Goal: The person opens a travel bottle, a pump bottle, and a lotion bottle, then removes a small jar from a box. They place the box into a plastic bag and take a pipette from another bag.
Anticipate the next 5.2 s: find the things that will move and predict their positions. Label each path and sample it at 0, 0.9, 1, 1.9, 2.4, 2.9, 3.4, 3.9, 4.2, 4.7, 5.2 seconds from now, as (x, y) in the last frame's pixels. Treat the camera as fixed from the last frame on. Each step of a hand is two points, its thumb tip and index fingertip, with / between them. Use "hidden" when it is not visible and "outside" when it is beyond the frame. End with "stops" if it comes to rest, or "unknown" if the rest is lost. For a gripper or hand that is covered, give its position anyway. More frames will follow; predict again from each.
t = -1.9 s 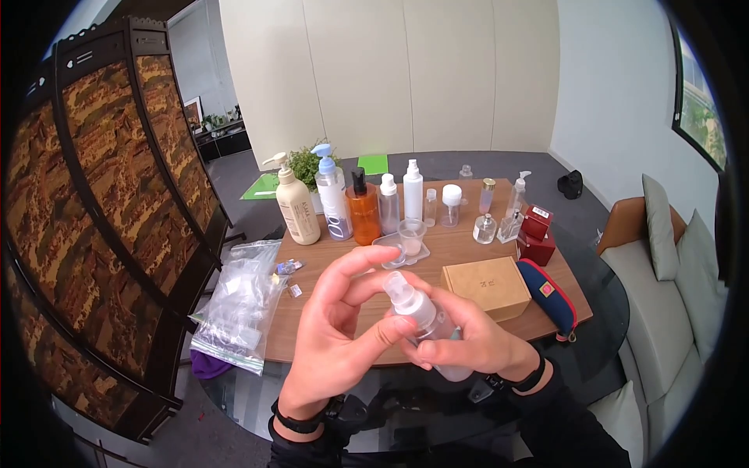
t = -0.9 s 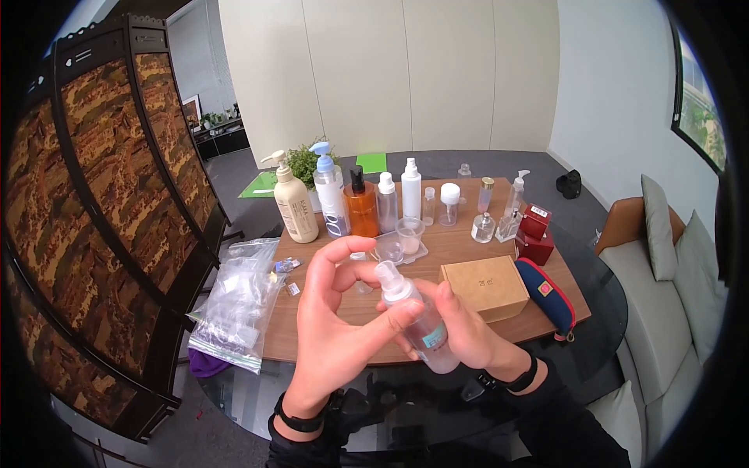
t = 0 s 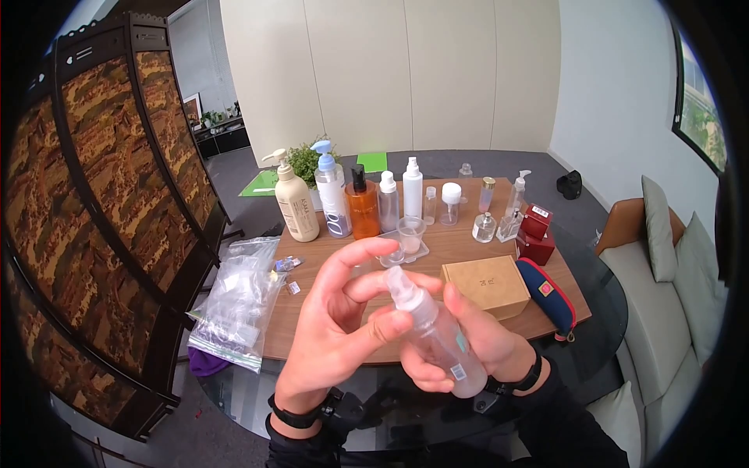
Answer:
clear spray bottle with teal label: (441, 338) (445, 300) (445, 301) (445, 270) (437, 274) (443, 273) (469, 277) (456, 275) (444, 282) (512, 222) (472, 193)
left hand: (414, 316)/(388, 238) (430, 321)/(415, 243) (427, 315)/(411, 241) (435, 333)/(419, 239) (445, 340)/(422, 243) (454, 343)/(416, 241) (454, 338)/(432, 251) (431, 327)/(437, 250) (418, 330)/(416, 270) (416, 337)/(414, 289) (433, 352)/(434, 307)
right hand: (453, 274)/(387, 329) (465, 263)/(411, 264) (466, 258)/(410, 276) (469, 248)/(429, 229) (460, 265)/(443, 224) (472, 252)/(445, 213) (475, 264)/(464, 218) (481, 255)/(455, 215) (440, 290)/(436, 236) (506, 213)/(509, 194) (467, 187)/(479, 172)

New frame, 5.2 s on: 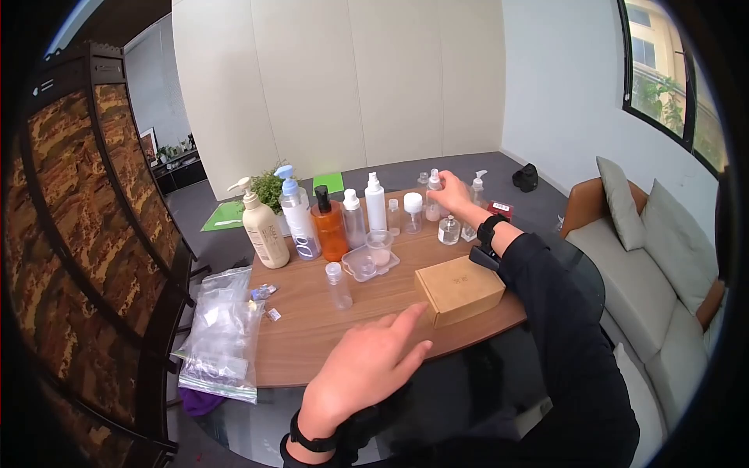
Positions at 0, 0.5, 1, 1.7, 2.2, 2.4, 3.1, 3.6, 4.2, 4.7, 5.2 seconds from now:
amber pump bottle: (330, 232) (330, 232) (330, 232) (326, 234) (327, 234) (325, 224) (404, 264) (399, 310) (380, 303) (388, 294) (384, 304)
black pump head with dip tube: (323, 199) (323, 199) (323, 199) (322, 199) (323, 199) (323, 185) (410, 200) (369, 250) (344, 263) (352, 258) (247, 269)
left hand: (426, 347)/(419, 307) (425, 341)/(419, 304) (438, 345)/(433, 315) (430, 344)/(426, 319) (428, 345)/(424, 317) (426, 343)/(421, 314) (425, 308)/(367, 231) (360, 275)/(338, 235) (370, 281)/(336, 241) (367, 282)/(333, 231) (273, 272)/(236, 238)
right hand: (428, 195)/(437, 178) (429, 203)/(438, 188) (418, 178)/(424, 155) (316, 208)/(321, 182) (316, 205)/(325, 197) (316, 191)/(324, 184) (406, 203)/(394, 185) (415, 339)/(371, 264) (380, 340)/(366, 255) (390, 331)/(377, 246) (400, 322)/(375, 258)

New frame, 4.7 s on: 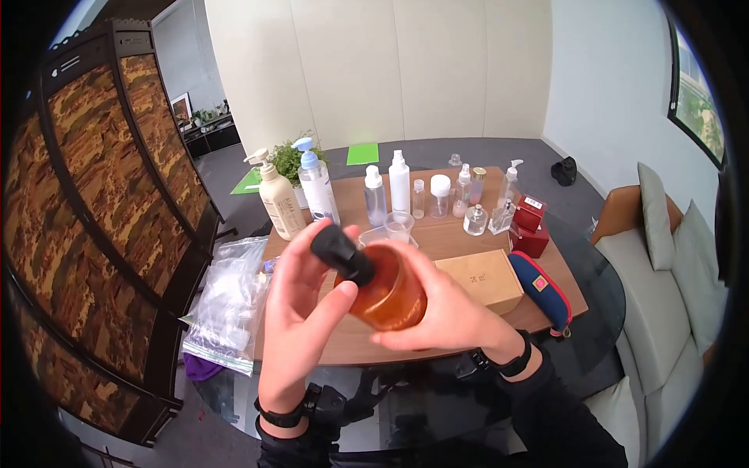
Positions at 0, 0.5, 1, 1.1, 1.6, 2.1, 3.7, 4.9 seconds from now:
amber pump bottle: (387, 292) (384, 300) (385, 304) (385, 304) (377, 312) (383, 312) (377, 305) (374, 312)
black pump head with dip tube: (342, 255) (221, 262) (226, 282) (228, 283) (337, 285) (338, 283) (351, 264) (353, 264)
left hand: (353, 286)/(325, 222) (242, 270)/(218, 225) (251, 304)/(217, 235) (256, 307)/(217, 236) (373, 315)/(326, 241) (370, 308)/(316, 221) (362, 299)/(305, 218) (363, 297)/(317, 220)
right hand: (377, 338)/(378, 241) (393, 326)/(373, 255) (393, 324)/(371, 266) (392, 325)/(371, 264) (382, 357)/(371, 253) (378, 357)/(369, 256) (375, 357)/(372, 251) unknown

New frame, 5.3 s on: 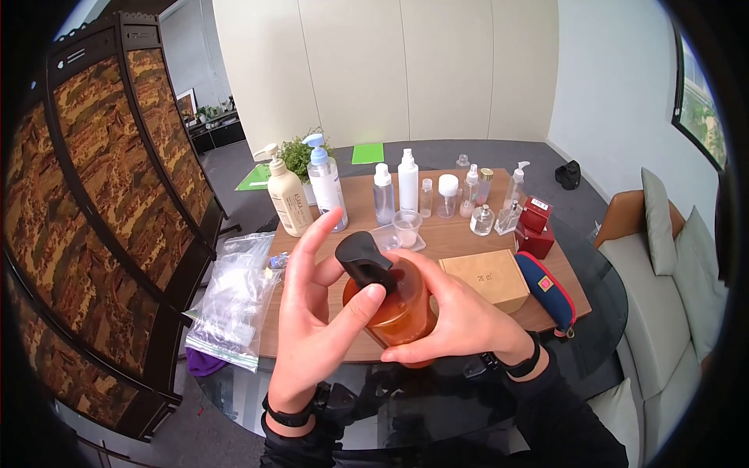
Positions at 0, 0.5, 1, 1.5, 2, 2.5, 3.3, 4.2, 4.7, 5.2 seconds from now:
amber pump bottle: (394, 304) (395, 306) (397, 313) (424, 299) (423, 301) (422, 300) (421, 302) (421, 303) (428, 308) (426, 311)
black pump head with dip tube: (365, 261) (365, 263) (370, 262) (408, 207) (407, 208) (408, 210) (409, 211) (408, 211) (421, 209) (417, 212)
left hand: (383, 292)/(334, 215) (383, 296)/(336, 220) (382, 298)/(352, 228) (411, 315)/(390, 228) (412, 318)/(386, 230) unknown
right hand: (389, 360)/(385, 250) (390, 363)/(386, 255) (393, 366)/(386, 253) (452, 278)/(416, 216) (441, 275)/(412, 219) stops

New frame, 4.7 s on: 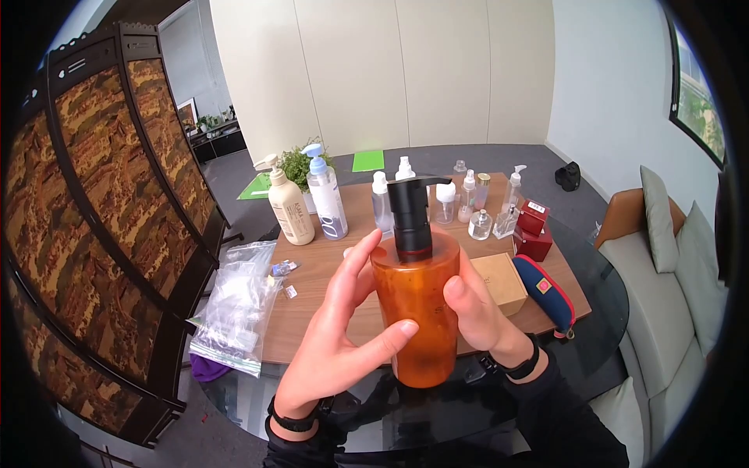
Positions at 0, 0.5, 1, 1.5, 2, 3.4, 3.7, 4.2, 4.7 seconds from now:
amber pump bottle: (419, 310) (417, 313) (418, 313) (426, 284) (417, 274) (421, 270) (413, 268) (405, 273) (406, 281)
black pump head with dip tube: (411, 216) (407, 219) (410, 219) (454, 185) (413, 162) (424, 161) (407, 151) (388, 163) (387, 162)
left hand: (412, 328)/(373, 235) (415, 328)/(367, 230) (416, 331)/(370, 234) (440, 343)/(391, 237) (432, 331)/(368, 229) (443, 345)/(375, 234) (424, 346)/(361, 225) (435, 339)/(370, 237) (434, 348)/(377, 244)
right hand: (444, 281)/(409, 225) (445, 282)/(404, 231) (426, 319)/(407, 227) (439, 293)/(426, 224) (433, 290)/(440, 202) (417, 304)/(435, 207) (433, 300)/(445, 198) (425, 318)/(443, 198) (437, 313)/(442, 201)

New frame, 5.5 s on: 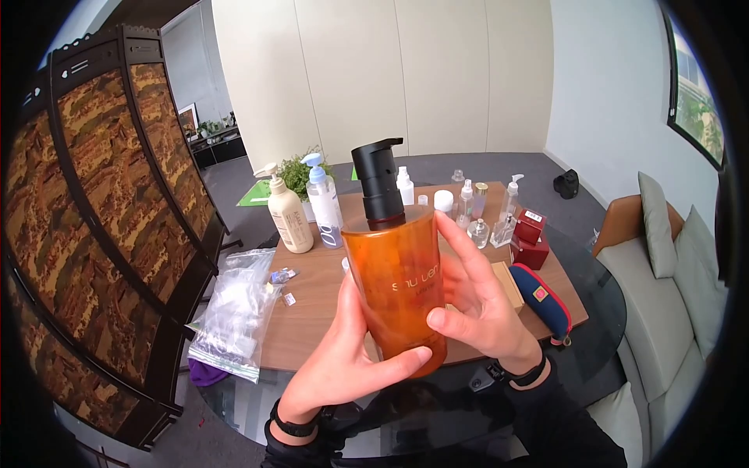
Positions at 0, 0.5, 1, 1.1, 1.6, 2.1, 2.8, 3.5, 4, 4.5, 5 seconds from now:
amber pump bottle: (400, 290) (398, 292) (402, 293) (403, 293) (401, 293) (407, 292) (416, 289) stops
black pump head with dip tube: (379, 180) (379, 180) (386, 172) (389, 170) (384, 173) (391, 168) (391, 177) stops
left hand: (424, 354)/(374, 258) (425, 356)/(374, 260) (406, 330)/(368, 250) (401, 328)/(368, 250) (399, 322)/(371, 253) (365, 300)/(371, 253) (386, 305)/(369, 247) (394, 309)/(368, 240) stops

